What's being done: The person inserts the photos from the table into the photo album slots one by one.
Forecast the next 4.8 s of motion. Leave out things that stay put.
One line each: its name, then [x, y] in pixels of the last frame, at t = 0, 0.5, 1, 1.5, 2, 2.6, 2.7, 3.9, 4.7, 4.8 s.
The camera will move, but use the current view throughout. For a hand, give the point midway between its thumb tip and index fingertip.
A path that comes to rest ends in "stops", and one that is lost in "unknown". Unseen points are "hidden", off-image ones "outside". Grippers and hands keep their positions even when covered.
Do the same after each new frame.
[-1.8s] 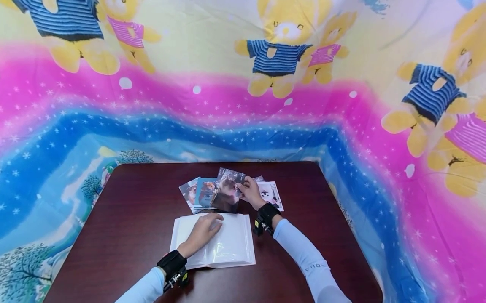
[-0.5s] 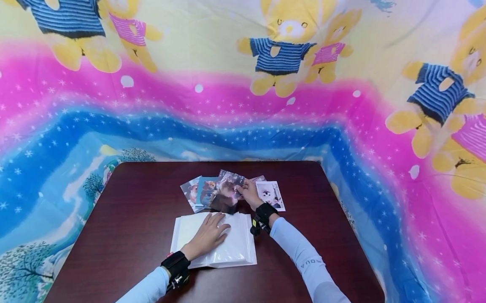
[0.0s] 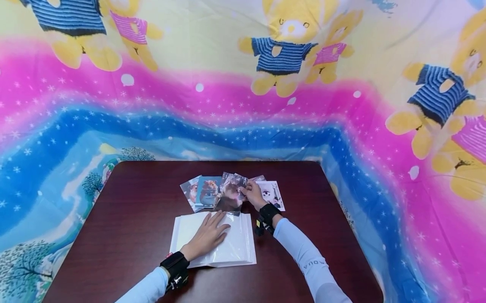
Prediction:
dark glossy animal photo: [230, 194] [230, 195] [230, 197] [231, 196] [227, 204] [226, 213] [226, 215] [227, 235] hidden hidden
left hand: [228, 231] [228, 231] [228, 230] [228, 230] [229, 231] [228, 231] [228, 231] [230, 231] [211, 208] [204, 210]
right hand: [243, 187] [244, 188] [243, 191] [240, 183] [233, 189] [232, 196] [231, 198] [230, 214] [211, 220] [202, 228]

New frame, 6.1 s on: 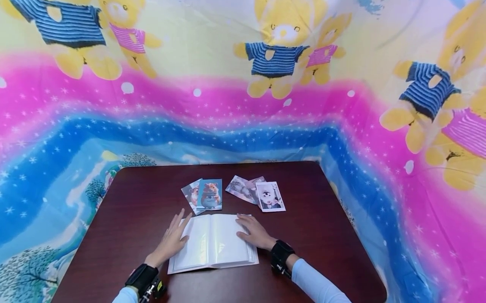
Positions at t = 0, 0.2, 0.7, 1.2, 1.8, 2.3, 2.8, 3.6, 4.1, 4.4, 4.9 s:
teal hamster photo: [210, 194] [210, 194] [210, 194] [210, 194] [211, 194] [212, 194] [209, 188] [222, 210] [226, 221] [230, 213] [236, 190]
left hand: [189, 227] [193, 228] [199, 205] [200, 206] [200, 208] [202, 202] [198, 198] [209, 213] [215, 217] [214, 219] [229, 233]
right hand: [237, 227] [237, 228] [236, 228] [236, 228] [236, 229] [236, 228] [233, 218] [233, 216] [238, 213] [241, 203] [248, 181]

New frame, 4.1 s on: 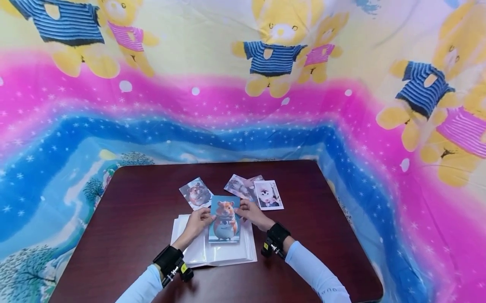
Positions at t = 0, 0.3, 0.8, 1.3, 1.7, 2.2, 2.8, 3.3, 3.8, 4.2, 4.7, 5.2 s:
teal hamster photo: [225, 219] [229, 211] [234, 188] [230, 188] [231, 186] [230, 192] [229, 194] [229, 196] [227, 198] [226, 202] [225, 213] [225, 220]
left hand: [214, 215] [213, 218] [228, 231] stops
right hand: [237, 212] [240, 201] [246, 179] [243, 182] [242, 181] [241, 185] [238, 181] [238, 182] [235, 183] [233, 187] [231, 195] [230, 201]

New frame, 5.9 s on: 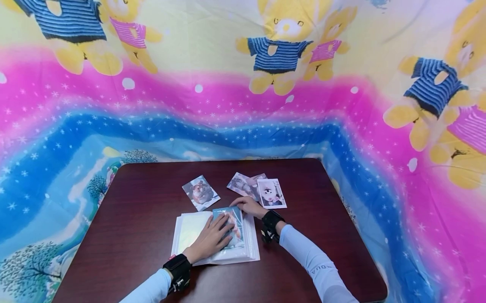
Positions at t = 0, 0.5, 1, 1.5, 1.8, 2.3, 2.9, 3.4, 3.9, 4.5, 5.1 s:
gray hamster photo: [201, 193] [201, 193] [201, 193] [201, 193] [201, 193] [201, 193] [201, 193] [201, 193] [203, 186] [213, 196] [218, 214]
left hand: [233, 232] [233, 228] [201, 207] [183, 216] [191, 222] [196, 207] [197, 201] [196, 201] [195, 192] [202, 203] [204, 207]
right hand: [234, 206] [233, 202] [208, 210] [218, 219] [232, 221] [232, 223] [233, 224] [233, 224] [233, 223] [227, 206] [229, 220]

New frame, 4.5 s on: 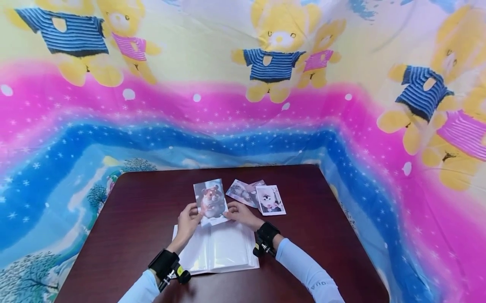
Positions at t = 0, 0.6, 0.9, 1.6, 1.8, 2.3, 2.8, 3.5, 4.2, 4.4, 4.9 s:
gray hamster photo: [211, 202] [216, 220] [223, 217] [230, 194] [229, 193] [227, 200] [229, 200] [228, 202] [228, 202] [228, 203] [226, 208]
left hand: [200, 209] [202, 213] [206, 216] [229, 235] stops
right hand: [225, 212] [228, 226] [234, 208] [243, 192] [241, 191] [240, 197] [242, 196] [240, 196] [239, 194] [237, 191] [231, 192]

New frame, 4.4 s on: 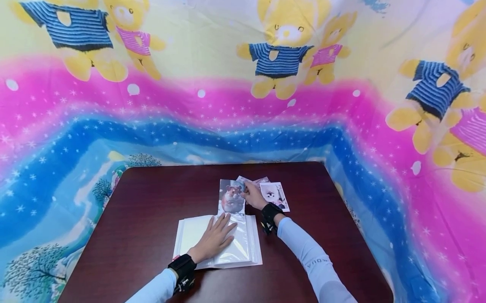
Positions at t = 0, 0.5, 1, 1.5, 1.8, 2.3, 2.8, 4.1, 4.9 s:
gray hamster photo: [232, 200] [230, 205] [229, 217] [229, 227] [229, 233] hidden hidden hidden hidden
left hand: [234, 231] [234, 234] [232, 235] [231, 235] [232, 235] [220, 214] [188, 218] [226, 234] [227, 239]
right hand: [241, 188] [235, 190] [235, 198] [234, 206] [235, 211] [223, 211] [224, 230] [285, 207] [285, 201]

